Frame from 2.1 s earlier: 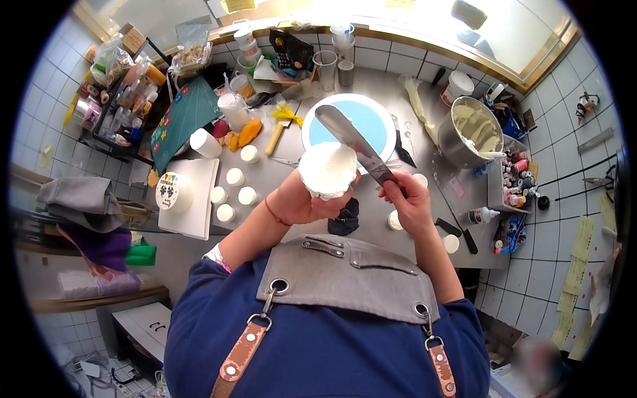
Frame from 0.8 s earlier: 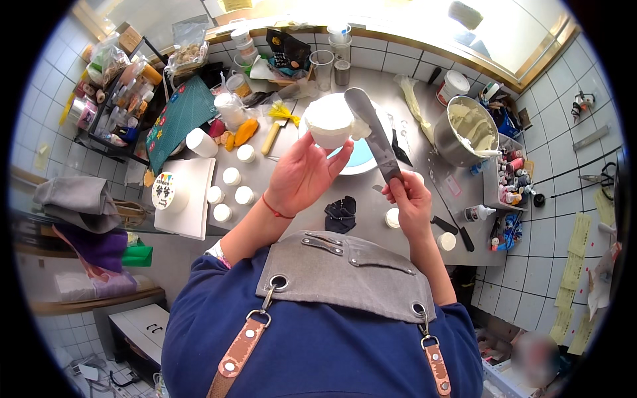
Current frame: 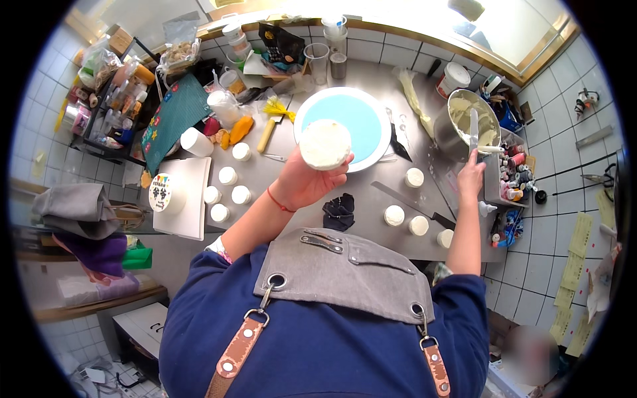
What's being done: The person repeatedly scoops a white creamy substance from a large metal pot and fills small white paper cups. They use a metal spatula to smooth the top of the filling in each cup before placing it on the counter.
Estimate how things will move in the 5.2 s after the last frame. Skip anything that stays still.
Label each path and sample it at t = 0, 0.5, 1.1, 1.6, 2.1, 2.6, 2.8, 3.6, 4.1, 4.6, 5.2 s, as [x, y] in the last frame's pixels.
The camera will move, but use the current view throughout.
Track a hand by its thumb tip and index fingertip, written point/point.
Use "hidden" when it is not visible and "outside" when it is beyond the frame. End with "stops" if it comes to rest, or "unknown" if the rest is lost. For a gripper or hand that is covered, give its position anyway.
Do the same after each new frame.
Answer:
white paper cup of cream: [325, 145] [349, 123] [332, 108] [340, 104] [338, 110] stops
metal icing spatula: [474, 139] [439, 162] [398, 139] [391, 138] [366, 134] [365, 143] [366, 146] [368, 147] [366, 145] [363, 148] [354, 146]
left hand: [313, 128]/[344, 137] [322, 121]/[354, 122] [339, 140]/[336, 118] [343, 137]/[332, 120] [305, 140]/[292, 129] [310, 155]/[306, 153] [315, 168]/[314, 163] [310, 182]/[318, 175] [314, 188]/[325, 179] [311, 182]/[322, 174] [299, 164]/[305, 155]
right hand: [469, 167]/[477, 148] [438, 211]/[441, 184] [407, 177]/[407, 156] [399, 166]/[399, 150] [382, 160]/[383, 145] [382, 172]/[383, 156] [381, 176]/[385, 161] [382, 177]/[386, 162] [380, 171]/[382, 157] [376, 176]/[379, 161] [372, 176]/[373, 161]

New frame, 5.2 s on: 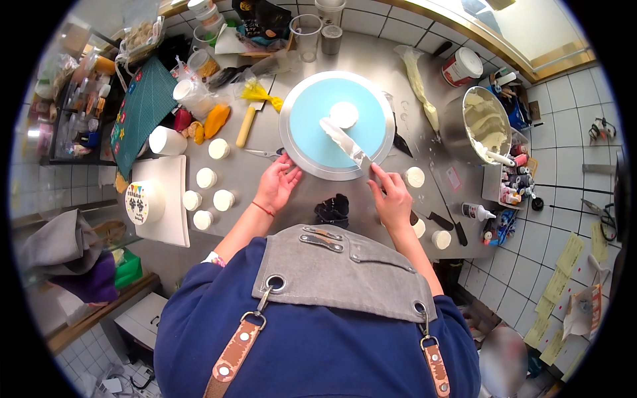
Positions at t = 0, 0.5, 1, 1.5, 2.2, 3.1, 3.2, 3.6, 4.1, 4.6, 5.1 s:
white paper cup of cream: [343, 115] [343, 115] [337, 117] [292, 197] [316, 236] [298, 214] [299, 211] [304, 217] [342, 232] [348, 253] [323, 275]
metal icing spatula: [351, 148] [492, 154] [432, 209] [366, 159] [370, 177] [343, 209] [333, 226] [474, 175] [479, 163] [456, 209] [367, 198]
left hand: [287, 166]/[293, 152] [324, 144]/[304, 106] [341, 127]/[318, 95] [315, 170]/[318, 132] [315, 201]/[326, 154] [340, 190]/[280, 157] [340, 188]/[277, 161] [336, 189]/[280, 173] [344, 235]/[332, 163] [320, 240]/[362, 192] [297, 227]/[353, 252]
right hand: [372, 184]/[374, 167] [475, 168]/[490, 162] [419, 248]/[430, 230] [387, 216]/[384, 194] [392, 233]/[388, 211] [378, 253]/[369, 240] [371, 259]/[358, 248] [451, 203]/[464, 182] [468, 189]/[481, 174] [440, 251]/[445, 235] [392, 245]/[387, 227]

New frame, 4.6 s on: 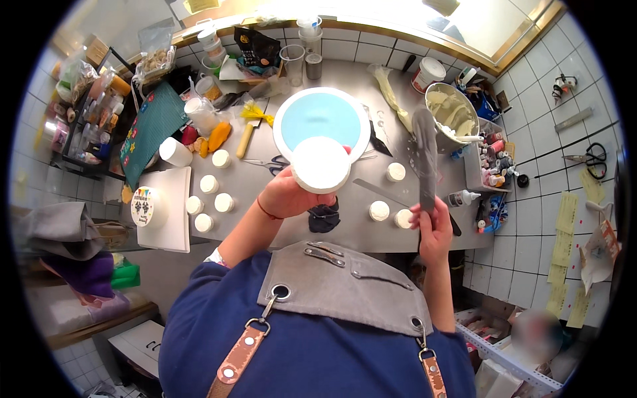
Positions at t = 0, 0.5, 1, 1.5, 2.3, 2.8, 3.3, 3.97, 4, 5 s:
white paper cup of cream: [320, 165] [300, 180] [299, 170] [294, 148] [305, 139] [320, 123] [314, 121] stops
metal icing spatula: [427, 169] [340, 151] [334, 152] [333, 150] [421, 142] [447, 158] [468, 130] [441, 203] [452, 190] [380, 206]
left hand: [301, 172]/[334, 145] [282, 161]/[329, 183] [298, 160]/[332, 183] [280, 141]/[320, 151] [296, 157]/[306, 127] [325, 134]/[314, 114] [313, 141]/[293, 121] [314, 230]/[317, 209] [318, 234]/[323, 210] [295, 211]/[319, 199]
right hand: [422, 213]/[423, 195] [368, 193]/[361, 175] [367, 192]/[361, 177] [367, 190]/[361, 174] [419, 166]/[418, 154] [442, 174]/[443, 166] [454, 151]/[468, 141] [437, 226]/[442, 213] [443, 220]/[447, 208] [398, 223]/[395, 230]

